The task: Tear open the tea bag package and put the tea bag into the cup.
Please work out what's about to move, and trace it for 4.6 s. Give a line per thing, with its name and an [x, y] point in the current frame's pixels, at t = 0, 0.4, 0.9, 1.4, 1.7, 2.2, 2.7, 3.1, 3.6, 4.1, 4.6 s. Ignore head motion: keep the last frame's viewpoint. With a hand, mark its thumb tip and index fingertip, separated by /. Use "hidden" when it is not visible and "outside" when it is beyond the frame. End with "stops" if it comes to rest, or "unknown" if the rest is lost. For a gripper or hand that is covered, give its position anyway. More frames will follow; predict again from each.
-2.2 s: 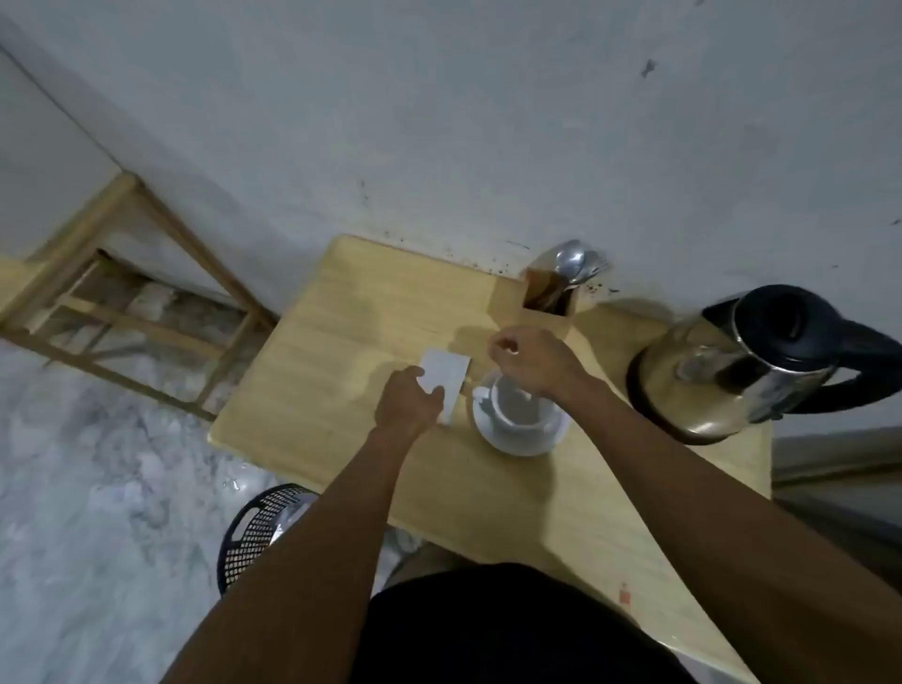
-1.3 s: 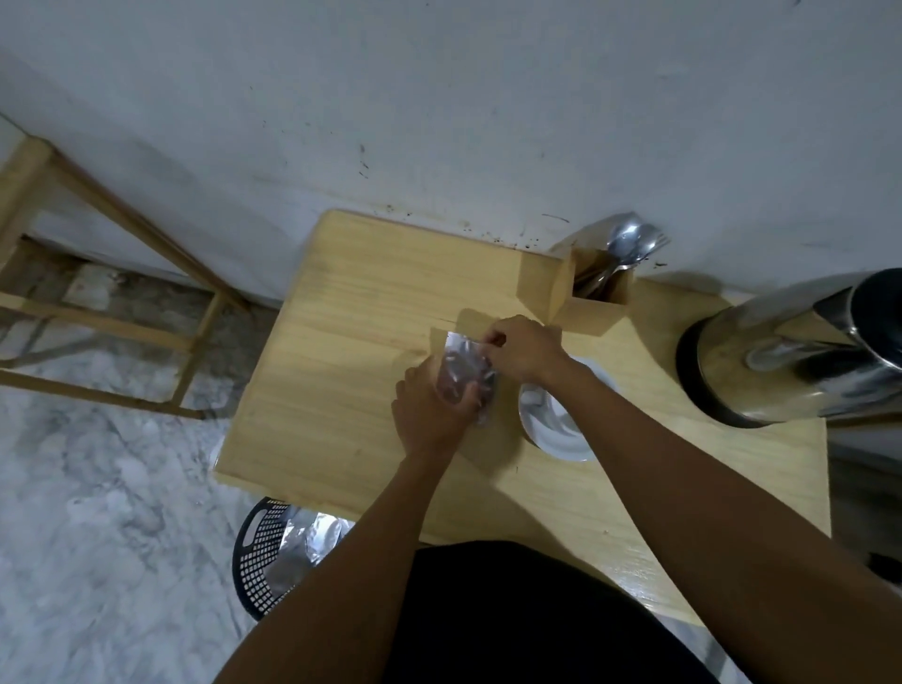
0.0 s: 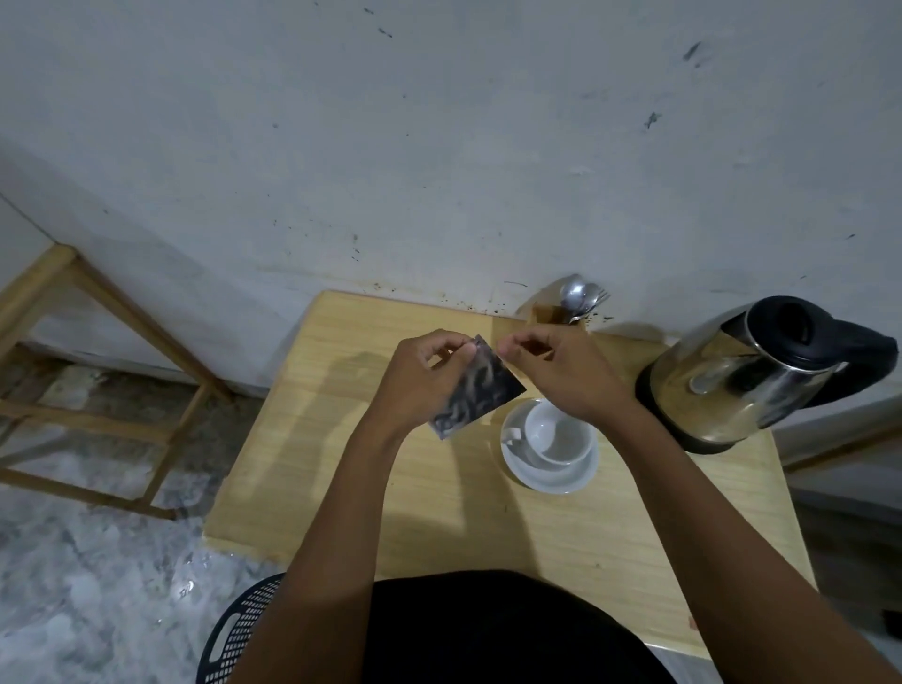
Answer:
silver foil tea packet: [475, 386] [484, 381] [476, 389] [477, 389] [473, 391] [489, 381] [473, 368] [459, 359] [439, 365] [421, 387] [419, 407]
thin silver foil strip: hidden hidden hidden hidden hidden hidden hidden [496, 344] [533, 384] [478, 417] [462, 415]
left hand: [470, 345]/[480, 350] [486, 340]/[495, 347] [484, 332]/[496, 345] [476, 332]/[494, 346] [469, 328]/[488, 342] [483, 328]/[498, 339] [465, 320]/[483, 342] [441, 316]/[458, 334] [418, 324]/[438, 337] [411, 351]/[418, 363] [415, 372]/[418, 382]
right hand: [500, 347]/[494, 349] [501, 338]/[494, 337] [495, 337]/[495, 338] [493, 343]/[496, 345] [495, 345]/[493, 346] [497, 331]/[497, 327] [497, 348]/[486, 349] [513, 356]/[512, 352] [550, 364]/[545, 356] [475, 391]/[477, 387] [473, 378]/[465, 388]

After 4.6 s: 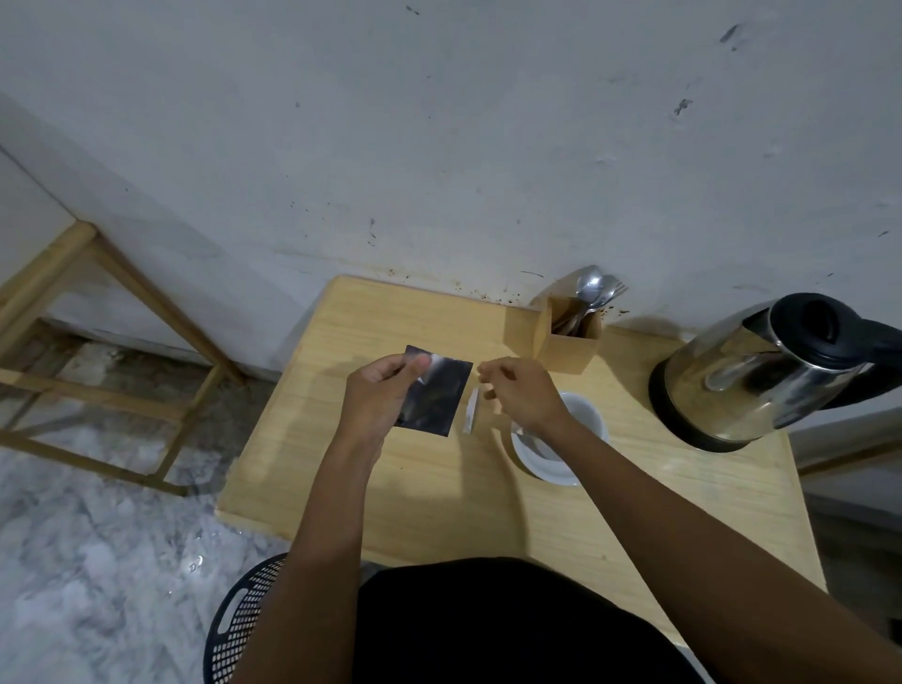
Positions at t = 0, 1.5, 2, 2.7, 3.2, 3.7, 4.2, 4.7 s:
silver foil tea packet: [433, 392] [603, 437] [594, 410] [587, 402] stops
left hand: [430, 357]/[432, 368] [575, 399]/[570, 409] [525, 428]/[535, 418] [549, 397]/[553, 400] [550, 399]/[555, 394] [552, 400]/[553, 394] [550, 400]/[552, 394] [555, 404]/[557, 406]
right hand: [487, 366]/[478, 375] [621, 477]/[623, 465] [630, 423]/[629, 413] [616, 408]/[614, 397] [622, 401]/[621, 399] [622, 405]/[619, 402] [613, 401]/[608, 402] [608, 399]/[603, 394]

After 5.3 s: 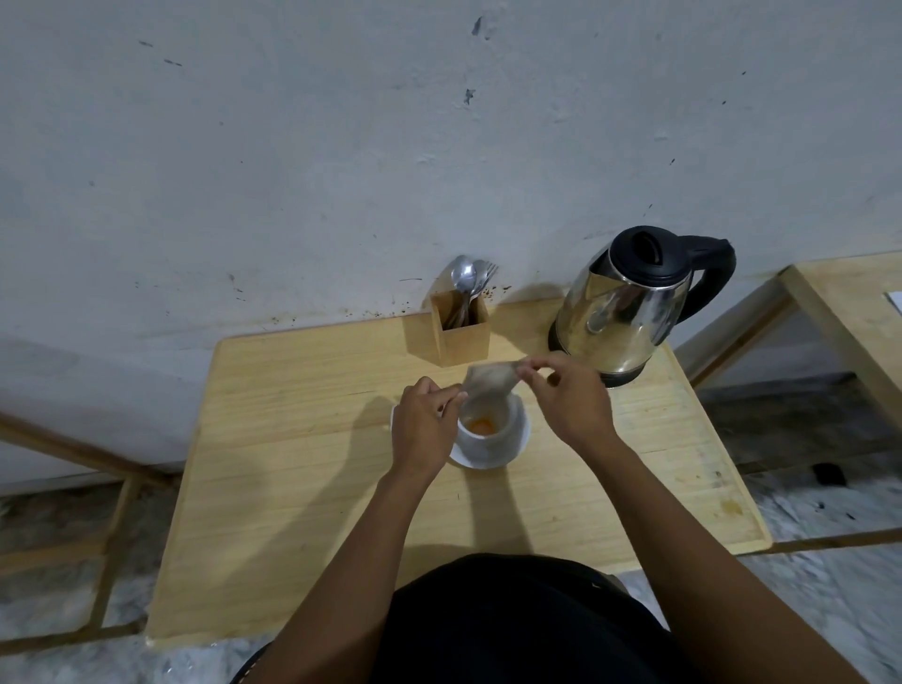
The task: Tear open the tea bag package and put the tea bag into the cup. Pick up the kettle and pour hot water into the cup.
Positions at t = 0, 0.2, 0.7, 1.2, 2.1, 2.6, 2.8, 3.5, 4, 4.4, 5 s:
silver foil tea packet: [489, 385] [490, 385] [474, 396] [457, 410] [393, 434] stops
left hand: [461, 390]/[464, 388] [463, 390]/[465, 389] [453, 384]/[459, 409] [439, 405]/[444, 416] [417, 457]/[404, 442] [452, 413]/[450, 412] [459, 411]/[463, 422] [452, 415]/[463, 435] [456, 410]/[459, 421] stops
right hand: [516, 378]/[509, 375] [519, 373]/[515, 373] [511, 417]/[502, 406] [477, 403]/[485, 381] [472, 441]/[493, 383] [560, 382]/[544, 377] [610, 363]/[595, 353] [690, 245]/[690, 237] [683, 238]/[693, 275] [690, 235]/[706, 275] [687, 218]/[734, 241]

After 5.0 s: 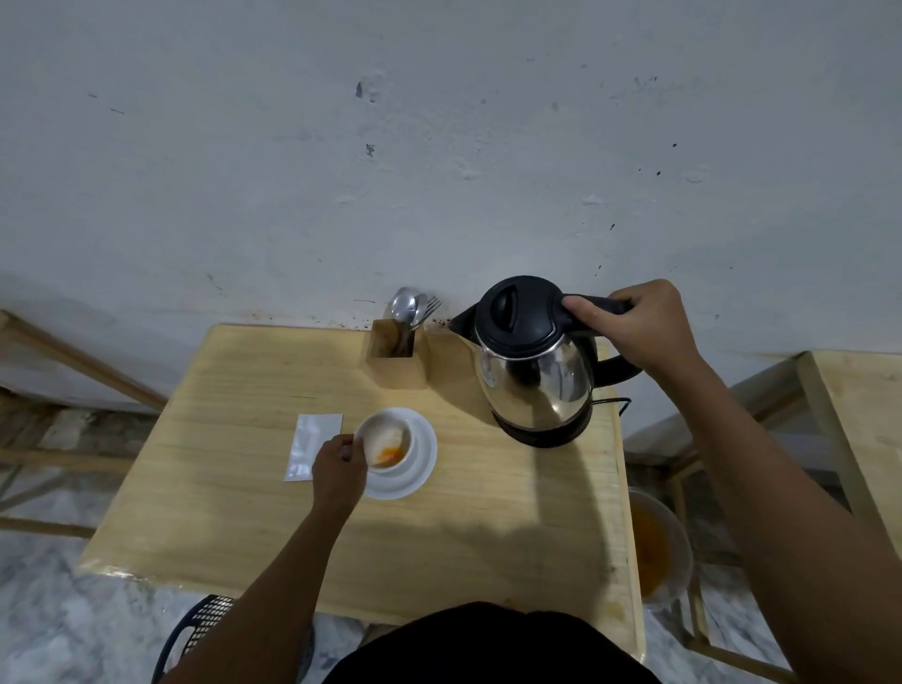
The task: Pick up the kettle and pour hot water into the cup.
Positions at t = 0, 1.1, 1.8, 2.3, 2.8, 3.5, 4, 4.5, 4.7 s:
steel electric kettle with black handle: [530, 354] [464, 428] [477, 439] [480, 452] [482, 454] [485, 452] stops
right hand: [566, 301]/[629, 332] [385, 373]/[454, 368] [401, 380]/[472, 376] [402, 390]/[476, 391] [404, 390]/[476, 389] stops

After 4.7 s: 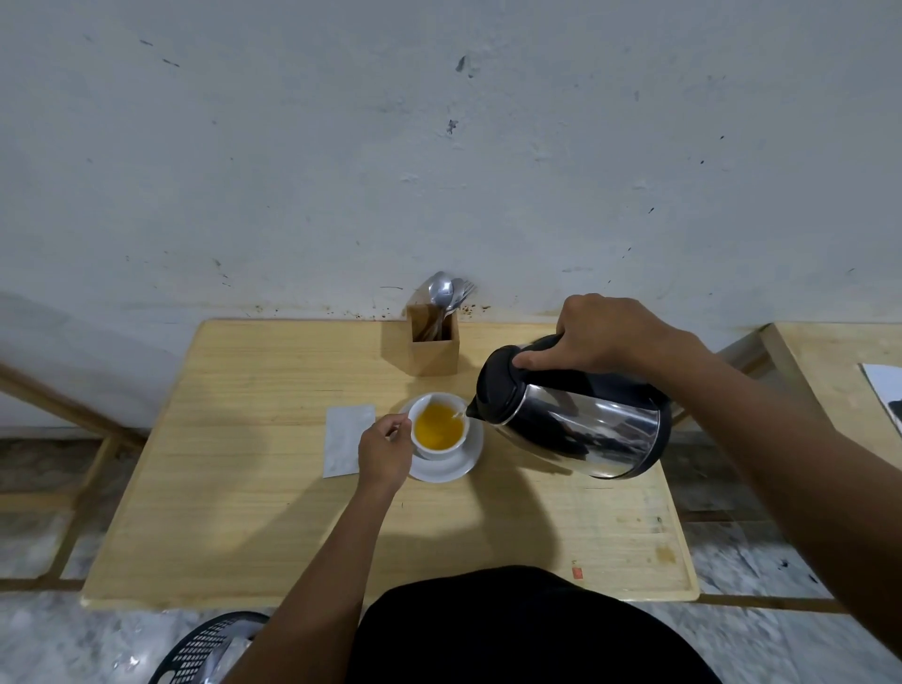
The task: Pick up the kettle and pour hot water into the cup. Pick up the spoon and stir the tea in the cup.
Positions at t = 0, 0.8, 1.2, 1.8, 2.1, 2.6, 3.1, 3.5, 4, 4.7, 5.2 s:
steel electric kettle with black handle: [572, 409] [582, 347] [575, 340] [570, 345] [571, 349] [582, 346] [575, 344] [577, 344] [586, 344] [596, 340] [596, 340]
right hand: [513, 358]/[582, 349] [645, 274]/[694, 320] [656, 277]/[673, 324] [663, 282]/[668, 325] [656, 284]/[676, 322] [677, 280]/[700, 322] [670, 283]/[677, 328] [667, 273]/[676, 320] [641, 280]/[640, 274] [429, 311]/[449, 328] [439, 307]/[447, 320]

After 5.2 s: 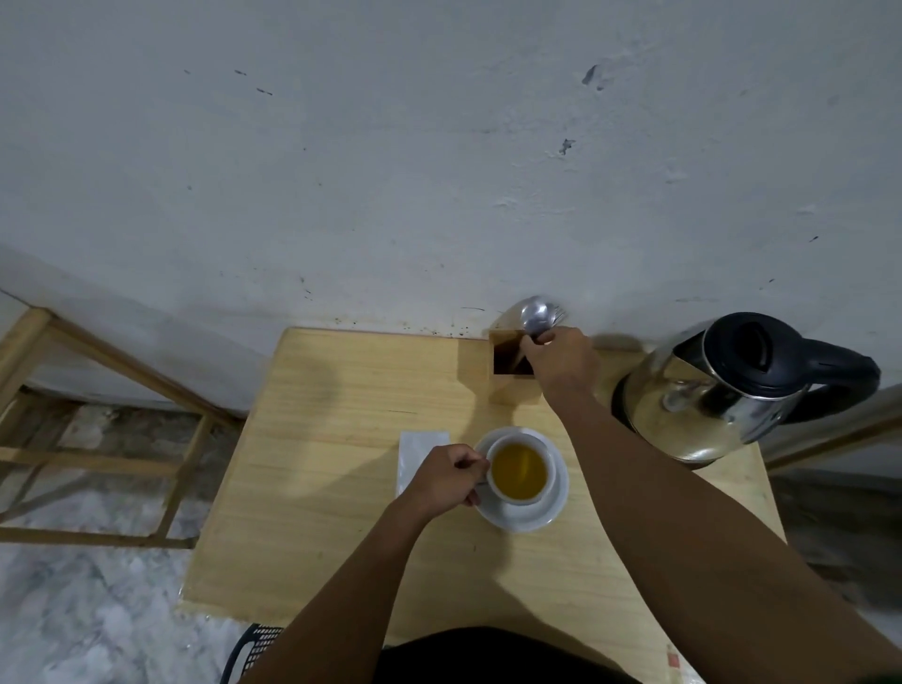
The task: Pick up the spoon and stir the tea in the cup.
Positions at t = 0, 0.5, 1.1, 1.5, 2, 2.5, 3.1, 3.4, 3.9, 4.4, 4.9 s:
metal spoon: [533, 331] [545, 319] [577, 449] [556, 485] [554, 483] [528, 481] [525, 476] [535, 471] [532, 470] [530, 464] [535, 479]
right hand: [526, 336]/[533, 351] [536, 317]/[533, 320] [574, 453]/[564, 450] [567, 501]/[565, 486] [580, 488]/[580, 484] [545, 474]/[549, 470] [532, 464]/[545, 457] [549, 454]/[558, 449] [541, 455]/[554, 448] [542, 453]/[553, 456] [548, 470]/[551, 475]

